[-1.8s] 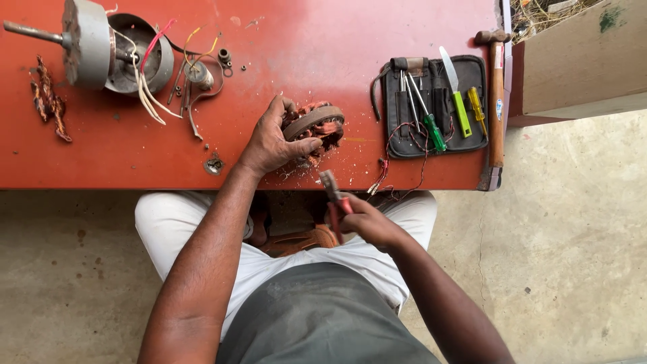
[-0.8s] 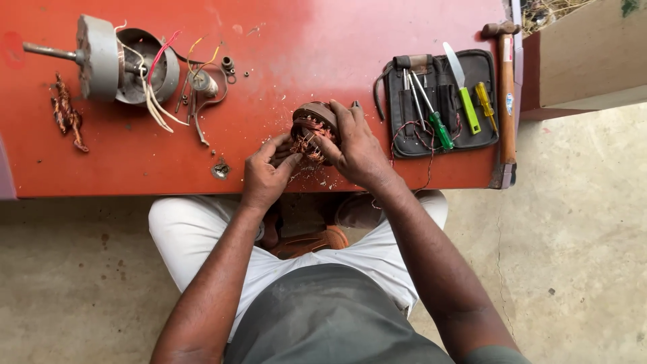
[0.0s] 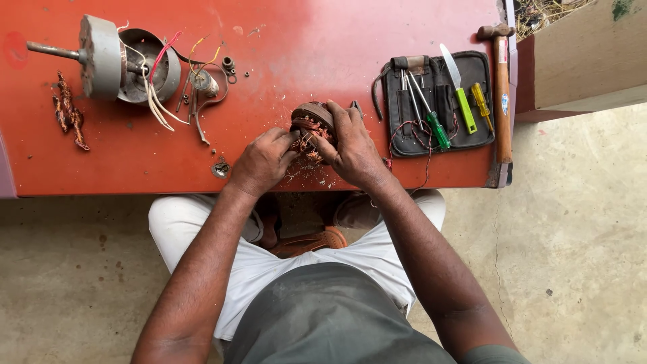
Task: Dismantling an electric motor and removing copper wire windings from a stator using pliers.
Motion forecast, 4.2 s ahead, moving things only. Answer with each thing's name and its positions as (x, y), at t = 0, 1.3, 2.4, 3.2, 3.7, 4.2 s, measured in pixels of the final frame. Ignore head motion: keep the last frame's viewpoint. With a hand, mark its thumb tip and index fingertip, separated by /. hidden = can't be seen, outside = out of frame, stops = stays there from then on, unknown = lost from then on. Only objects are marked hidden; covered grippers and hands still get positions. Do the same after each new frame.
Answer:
stator with copper windings: (313, 127) (313, 130) (313, 132) (303, 138) (286, 134) (288, 133)
left hand: (297, 155)/(296, 133) (293, 149)/(296, 145) (296, 144)/(292, 142) (302, 139)/(297, 124) (293, 126)/(276, 110) (306, 129)/(278, 102)
right hand: (313, 139)/(331, 101) (314, 138)/(334, 102) (314, 144)/(338, 109) (301, 170)/(327, 124) (308, 147)/(309, 152) (304, 147)/(308, 160)

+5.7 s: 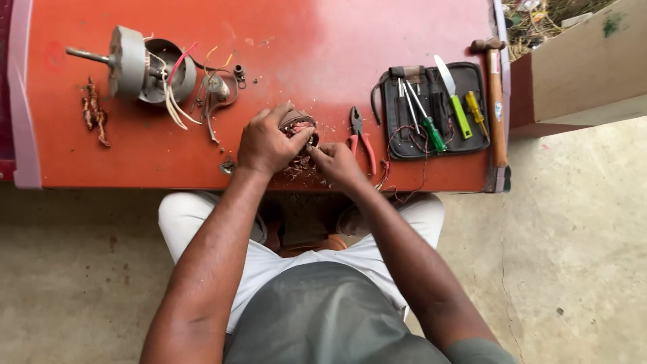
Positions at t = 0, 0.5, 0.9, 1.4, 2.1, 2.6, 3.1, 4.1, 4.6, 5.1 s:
stator with copper windings: (297, 133) (293, 126) (288, 126) (289, 130) (293, 134) (294, 135) (295, 134) (331, 140) (327, 150) (329, 152)
left hand: (309, 129)/(291, 106) (301, 112)/(283, 100) (293, 109)/(277, 101) (293, 115)/(273, 102) (287, 117)/(278, 106) (287, 123)/(279, 109) (284, 114)/(278, 107) (306, 161)/(311, 155) (303, 171)/(304, 157) (306, 172)/(305, 166)
right hand: (310, 148)/(318, 164) (311, 168)/(312, 180) (313, 165)/(316, 172) (333, 154)/(327, 152) (317, 171)/(316, 171) (305, 175)/(308, 180) (306, 171)/(314, 150) (353, 146)/(345, 137) (341, 166)/(338, 146) (342, 171)/(340, 147)

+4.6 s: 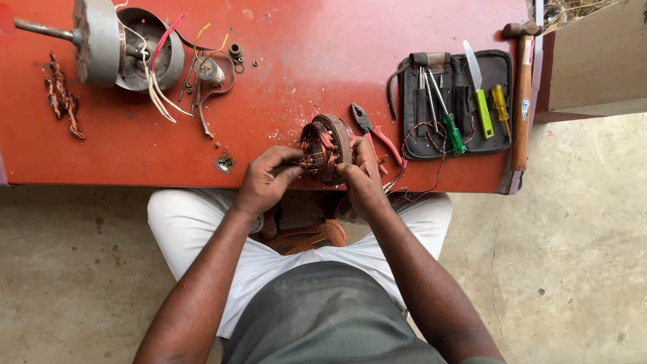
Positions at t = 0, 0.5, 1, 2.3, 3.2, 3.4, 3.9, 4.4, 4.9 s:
stator with copper windings: (328, 149) (328, 150) (326, 150) (319, 149) (322, 149) (322, 146) (325, 145) (294, 128) (282, 121)
left hand: (300, 170)/(301, 156) (302, 170)/(300, 163) (303, 174)/(299, 170) (289, 162)/(296, 174) (299, 160)/(301, 169) (290, 159)/(297, 167) (304, 171)/(297, 157) (313, 145)/(269, 103) (293, 121)/(260, 91)
right hand: (342, 167)/(338, 143) (344, 173)/(341, 144) (338, 170)/(341, 147) (328, 171)/(334, 143) (339, 170)/(337, 142) (342, 165)/(341, 141) (348, 163)/(340, 137) (298, 150)/(304, 125) (293, 177)/(310, 165)

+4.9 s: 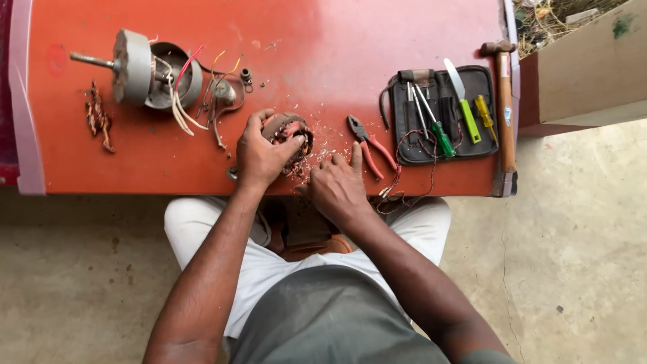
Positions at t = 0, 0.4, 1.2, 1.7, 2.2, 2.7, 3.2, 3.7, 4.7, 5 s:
stator with copper windings: (289, 140) (305, 130) (313, 124) (314, 123) (323, 119) (328, 141) (336, 138) (337, 135) (337, 140) (339, 141)
red-handled pliers: (365, 141) (365, 141) (365, 141) (365, 141) (365, 141) (365, 141) (365, 141) (367, 148) (330, 201) (334, 194)
left hand: (299, 139)/(270, 114) (313, 138)/(294, 102) (323, 122)/(303, 96) (325, 115)/(319, 104) (341, 117)/(332, 100) (347, 122)/(332, 102) (355, 141)/(351, 124) (339, 130)/(329, 113) (346, 129)/(334, 123) (349, 134)/(337, 123)
right hand: (300, 190)/(316, 179) (310, 178)/(309, 176) (313, 158)/(312, 173) (311, 157)/(312, 174) (326, 164)/(323, 166) (329, 164)/(324, 174) (331, 166)/(322, 175) (362, 154)/(372, 146) (337, 226)/(315, 200) (340, 218)/(321, 198)

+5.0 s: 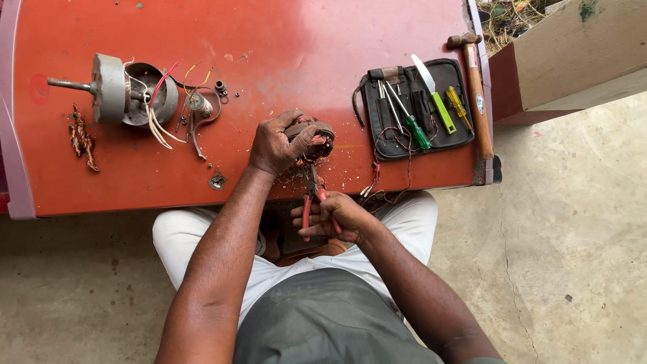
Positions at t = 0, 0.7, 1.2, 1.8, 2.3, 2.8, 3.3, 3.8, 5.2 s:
stator with copper windings: (310, 139) (308, 143) (303, 130) (307, 102) (312, 109) (314, 112) (318, 111) (320, 112) (314, 109)
red-handled pliers: (314, 192) (313, 193) (309, 182) (309, 158) (314, 164) (309, 174) (325, 161) (325, 161) (311, 159)
left hand: (317, 130)/(308, 122) (308, 134)/(295, 114) (281, 110)/(294, 117) (292, 81)/(286, 94) (296, 89)/(298, 94) (300, 91)/(296, 101) (306, 92)/(301, 102) (312, 97)/(305, 102) (296, 79)/(294, 87)
right hand: (325, 216)/(306, 199) (323, 216)/(301, 199) (316, 202)/(297, 187) (310, 174)/(309, 168) (315, 167)/(305, 170) (310, 195)/(297, 179) (327, 179)/(324, 179) (327, 174)/(320, 182) (310, 170)/(320, 163)

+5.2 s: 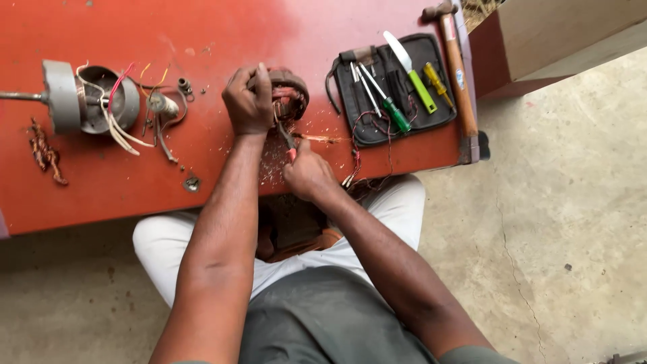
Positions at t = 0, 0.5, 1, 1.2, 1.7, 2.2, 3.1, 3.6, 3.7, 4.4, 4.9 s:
stator with copper windings: (286, 96) (287, 97) (291, 99) (284, 97) (279, 101) (280, 99) (293, 115) (303, 145) (290, 112) (252, 117) (249, 118)
red-handled pliers: (291, 149) (294, 153) (296, 153) (296, 152) (299, 149) (296, 141) (303, 152) (326, 184) (308, 147) (323, 146) (288, 114)
left hand: (262, 66)/(262, 75) (260, 68)/(265, 73) (267, 69)/(269, 73) (252, 68)/(260, 83) (301, 100)/(281, 90) (303, 87)/(272, 88) (305, 84)/(290, 90) (308, 88)/(289, 92) (309, 89)/(291, 94) (250, 90)/(226, 97) (252, 98)/(226, 99)
right hand: (292, 161)/(303, 152) (296, 169)/(305, 152) (294, 175)/(289, 166) (297, 174)/(298, 167) (301, 169)/(298, 164) (296, 160)/(300, 156) (303, 168)/(303, 165) (324, 187)/(323, 190) (308, 166)/(307, 165) (323, 158)/(333, 152) (268, 137)/(263, 132)

